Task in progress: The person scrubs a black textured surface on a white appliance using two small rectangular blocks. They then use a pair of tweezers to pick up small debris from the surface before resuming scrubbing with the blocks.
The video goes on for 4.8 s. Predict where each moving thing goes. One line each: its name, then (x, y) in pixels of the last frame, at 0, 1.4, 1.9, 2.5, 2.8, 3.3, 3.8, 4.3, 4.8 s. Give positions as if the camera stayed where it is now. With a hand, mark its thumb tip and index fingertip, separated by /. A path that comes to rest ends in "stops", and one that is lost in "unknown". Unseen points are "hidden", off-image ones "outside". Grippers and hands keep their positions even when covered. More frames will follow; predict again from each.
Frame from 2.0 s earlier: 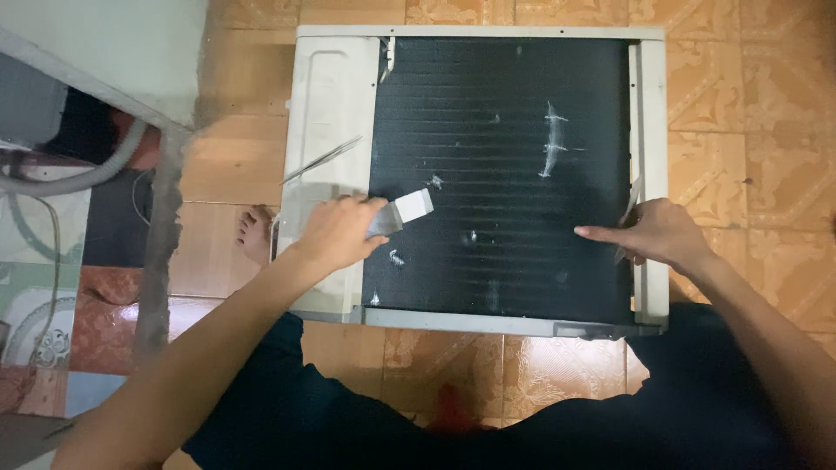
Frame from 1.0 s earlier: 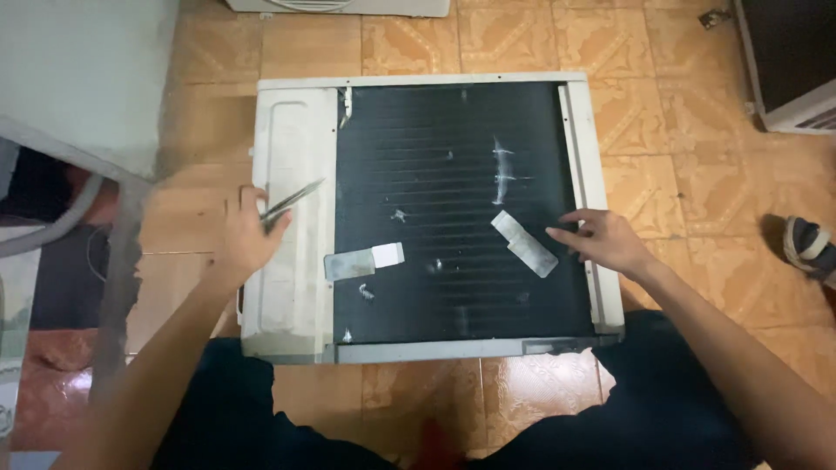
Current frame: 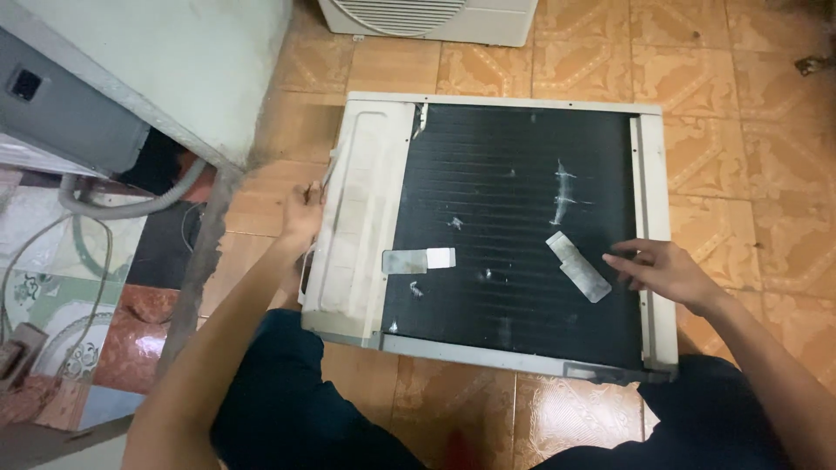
metal tweezers: (327, 176) (396, 155) (393, 152) (396, 151) (397, 148) (393, 146) (356, 177) (398, 179) (528, 261)
left hand: (317, 183)/(321, 199) (371, 188)/(374, 186) (369, 189)/(374, 185) (372, 186)/(376, 185) (375, 183)/(378, 180) (369, 174)/(372, 170) (361, 188)/(378, 179) (370, 192)/(377, 187) (489, 245)/(492, 248)
right hand: (611, 263)/(615, 255) (608, 269)/(611, 259) (608, 271)/(611, 258) (606, 269)/(609, 257) (607, 271)/(610, 259) (609, 275)/(611, 264) (598, 278)/(602, 264) (595, 281)/(606, 273) (555, 283)/(561, 242)

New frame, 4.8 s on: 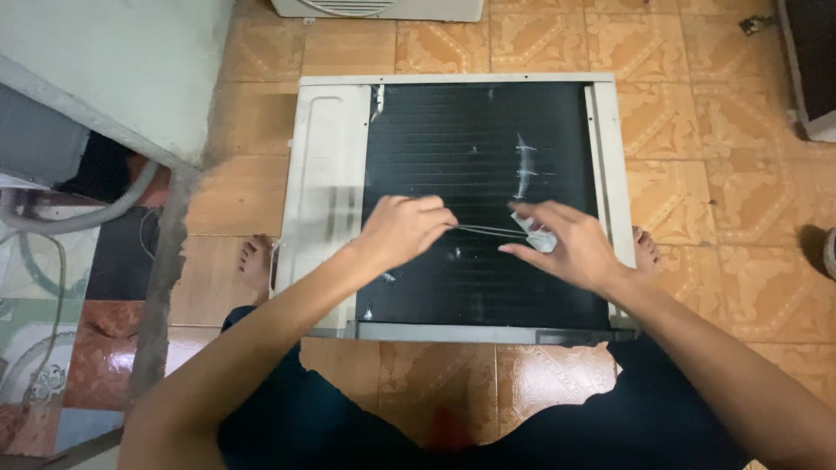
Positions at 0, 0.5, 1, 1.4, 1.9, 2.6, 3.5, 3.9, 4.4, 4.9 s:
metal tweezers: (483, 230) (489, 245) (486, 236) (484, 233) (482, 238) (484, 246) (474, 237) (474, 232) (471, 218) (472, 218)
left hand: (446, 219)/(450, 222) (481, 248)/(478, 245) (466, 231)/(456, 233) (461, 233)/(455, 231) (459, 244)/(464, 238) (476, 251)/(481, 250) (466, 202)/(470, 198) (468, 201)/(467, 194) (460, 193)/(460, 184) (460, 194)/(463, 181)
right hand: (511, 248)/(513, 209) (510, 250)/(505, 244) (522, 243)/(517, 239) (520, 241)/(516, 236) (521, 242)/(519, 238) (508, 248)/(509, 239) (480, 294)/(479, 310) (487, 284)/(487, 296) (495, 267)/(476, 258) (493, 270)/(475, 266)

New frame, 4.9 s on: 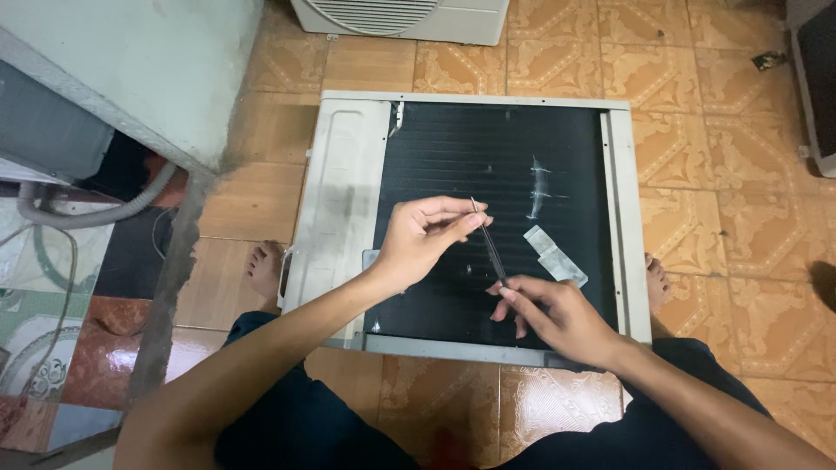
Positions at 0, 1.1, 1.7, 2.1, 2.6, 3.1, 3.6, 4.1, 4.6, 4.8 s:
metal tweezers: (490, 244) (488, 245) (486, 244) (489, 247) (493, 264) (493, 261) (489, 238) (500, 242) (501, 232) (500, 233)
left hand: (481, 221)/(483, 208) (482, 226)/(479, 221) (482, 226)/(477, 220) (483, 226)/(481, 216) (491, 243)/(487, 234) (491, 238)/(484, 232) (463, 221)/(462, 212) (464, 227)/(465, 220) (451, 211)/(452, 203) (450, 209)/(453, 201)
right hand: (509, 297)/(490, 292) (511, 292)/(492, 305) (513, 289)/(495, 300) (509, 301)/(500, 302) (502, 328)/(501, 324) (505, 319)/(506, 315) (534, 278)/(521, 272) (551, 267)/(539, 288) (565, 253)/(548, 274) (558, 265)/(548, 273)

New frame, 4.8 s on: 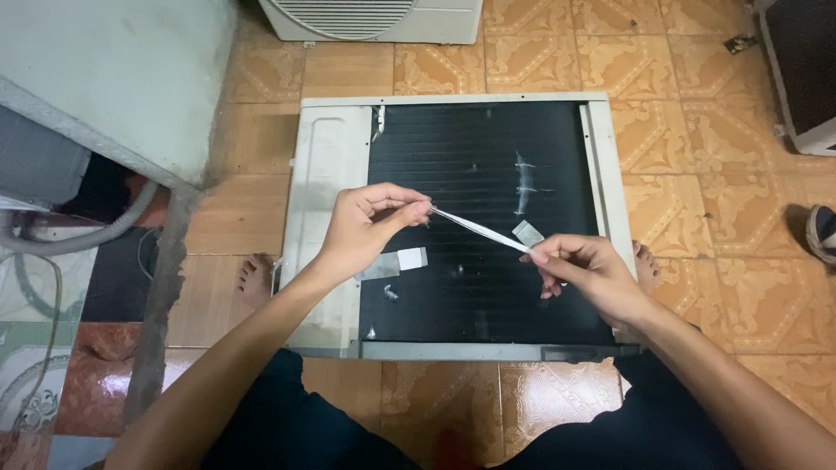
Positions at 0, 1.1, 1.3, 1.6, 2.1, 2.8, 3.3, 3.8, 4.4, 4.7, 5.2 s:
left hand: (425, 208)/(428, 199) (429, 223)/(430, 220) (443, 237)/(443, 222) (438, 220)/(433, 190) (439, 219)/(433, 179) (437, 215)/(427, 176) (437, 214)/(424, 173) (437, 215)/(425, 176) (436, 215)/(425, 173) (435, 214)/(422, 173) (445, 219)/(442, 209)
right hand: (538, 256)/(530, 264) (541, 264)/(538, 255) (534, 263)/(528, 260) (524, 270)/(518, 273) (525, 272)/(515, 270) (527, 268)/(517, 282) (529, 263)/(519, 287) (529, 261)/(522, 284) (527, 266)/(521, 279) (529, 264)/(522, 283) (520, 277)/(514, 284)

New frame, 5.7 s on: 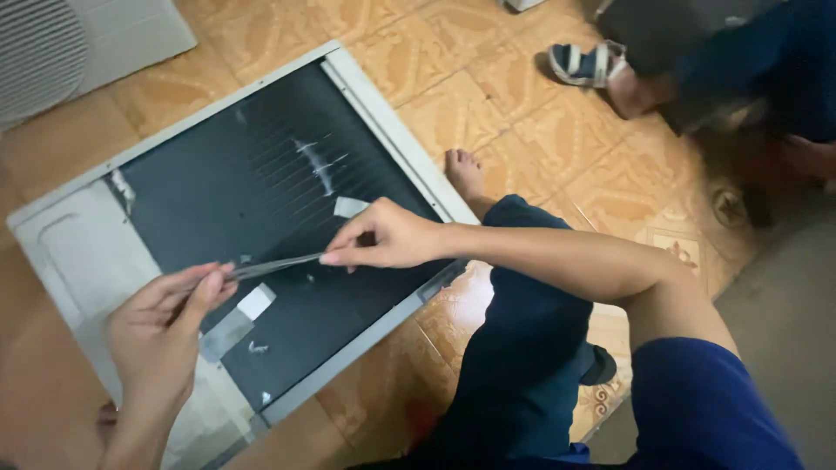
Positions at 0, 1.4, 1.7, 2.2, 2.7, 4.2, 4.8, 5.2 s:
metal tweezers: (261, 269) (211, 297) (209, 298) (209, 300) (214, 301) (216, 306) (98, 332) (66, 356)
left hand: (213, 284)/(212, 274) (194, 311)/(199, 297) (189, 315)/(191, 300) (193, 317)/(189, 302) (196, 316)/(191, 304) (203, 322)/(188, 325) (96, 327)/(112, 324) (50, 393)/(64, 382)
right hand: (334, 263)/(331, 265) (331, 250)/(341, 269) (331, 241)/(342, 267) (332, 237)/(345, 265) (330, 235)/(349, 267) (336, 222)/(353, 250) (362, 240)/(363, 233) (395, 234)/(407, 209)

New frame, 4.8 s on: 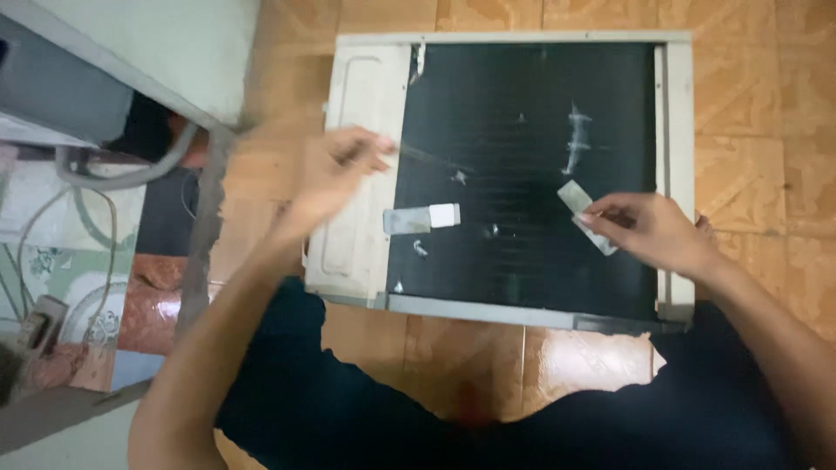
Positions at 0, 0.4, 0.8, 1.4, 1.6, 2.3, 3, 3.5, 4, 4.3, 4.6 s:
metal tweezers: (415, 155) (340, 151) (348, 160) (356, 166) (363, 171) stops
flat metal fin comb with white end: (422, 218) (422, 218) (422, 218) (422, 218) (422, 218) (465, 235) (499, 236) (698, 221) (545, 260) (541, 280) (550, 287)
flat gray metal fin comb: (587, 217) (587, 217) (587, 217) (595, 224) (593, 229) (638, 240) (686, 195) (714, 223) (667, 221) (658, 224) (665, 227)
left hand: (385, 147)/(389, 151) (303, 167)/(310, 165) (314, 184)/(315, 181) (338, 190)/(324, 168) (378, 213)/(373, 193) (399, 253)/(398, 222) (400, 240)/(412, 229) (442, 229)/(433, 213) (502, 311)/(502, 279) (502, 328)/(499, 296) (498, 336)/(497, 305)
right hand: (588, 226)/(586, 220) (604, 241)/(627, 227) (591, 251)/(622, 240) (591, 252)/(620, 246) (588, 254)/(616, 249) (592, 244)/(595, 246) (626, 196)/(626, 197) (603, 216)/(603, 219) (576, 243)/(566, 229) (576, 252)/(566, 235) (578, 252)/(570, 236)

